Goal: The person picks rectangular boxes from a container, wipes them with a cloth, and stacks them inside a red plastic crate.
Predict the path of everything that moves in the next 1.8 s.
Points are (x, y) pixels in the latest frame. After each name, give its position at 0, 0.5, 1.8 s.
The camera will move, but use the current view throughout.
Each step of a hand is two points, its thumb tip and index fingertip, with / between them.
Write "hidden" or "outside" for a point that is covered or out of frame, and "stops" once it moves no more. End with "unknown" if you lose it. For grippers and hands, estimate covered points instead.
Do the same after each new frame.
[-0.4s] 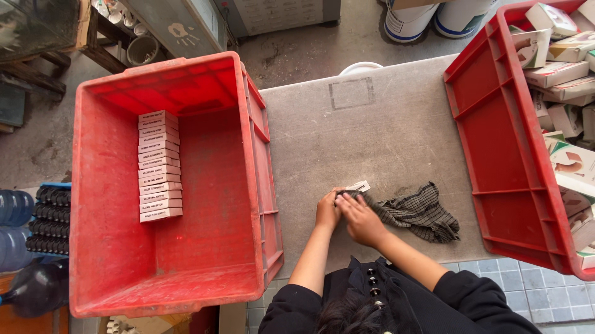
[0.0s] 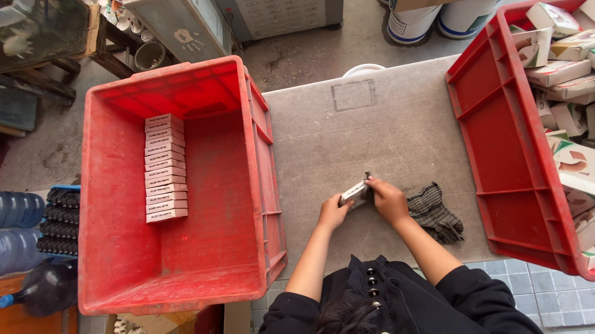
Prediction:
left hand: (357, 203)/(353, 198) (351, 209)/(331, 194) (356, 209)/(343, 189)
right hand: (373, 187)/(361, 182) (357, 205)/(348, 184) (371, 200)/(371, 177)

